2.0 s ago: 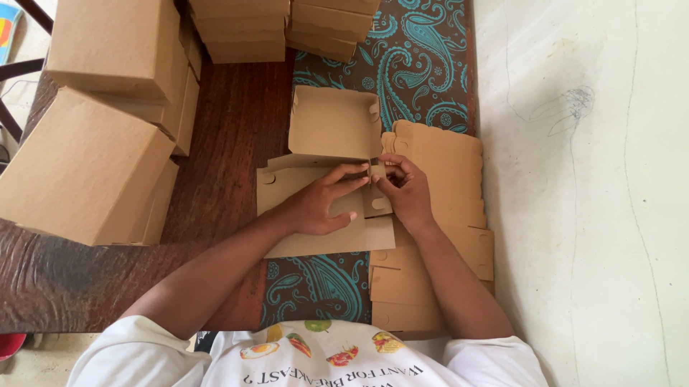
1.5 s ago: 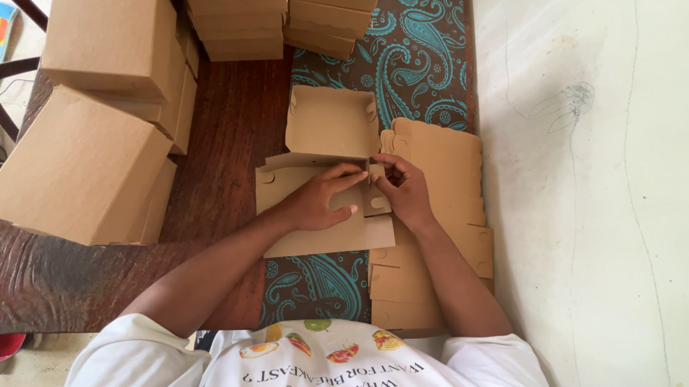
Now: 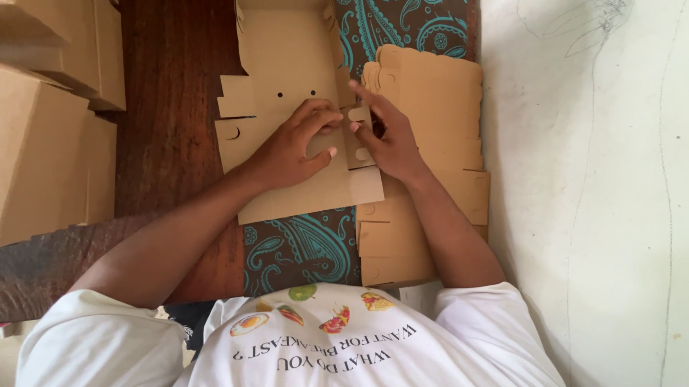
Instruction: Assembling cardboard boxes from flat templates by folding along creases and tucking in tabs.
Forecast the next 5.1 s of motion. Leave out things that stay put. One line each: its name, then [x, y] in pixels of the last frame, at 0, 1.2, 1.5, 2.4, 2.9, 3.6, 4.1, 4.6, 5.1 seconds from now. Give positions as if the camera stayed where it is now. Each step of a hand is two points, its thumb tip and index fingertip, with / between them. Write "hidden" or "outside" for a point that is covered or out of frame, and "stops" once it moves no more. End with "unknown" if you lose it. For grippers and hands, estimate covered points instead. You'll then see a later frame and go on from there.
partly folded brown cardboard box: [297, 108] [284, 117] [287, 118] [299, 117] [301, 114] [303, 115] [315, 117] [299, 112] [301, 113]
left hand: [332, 153]/[344, 117] [328, 126]/[330, 68] [327, 133]/[343, 92] [336, 142]/[350, 112] [339, 147]/[359, 120] [342, 150]/[355, 134] [284, 97]/[266, 93] [255, 103]/[253, 105] [262, 113]/[254, 103]
right hand: [358, 121]/[354, 89] [365, 132]/[343, 107] [368, 132]/[346, 129] [362, 121]/[364, 108] [359, 120]/[364, 103] [361, 116]/[362, 108] [367, 120]/[370, 104] [329, 125]/[326, 99] [272, 160]/[267, 136]

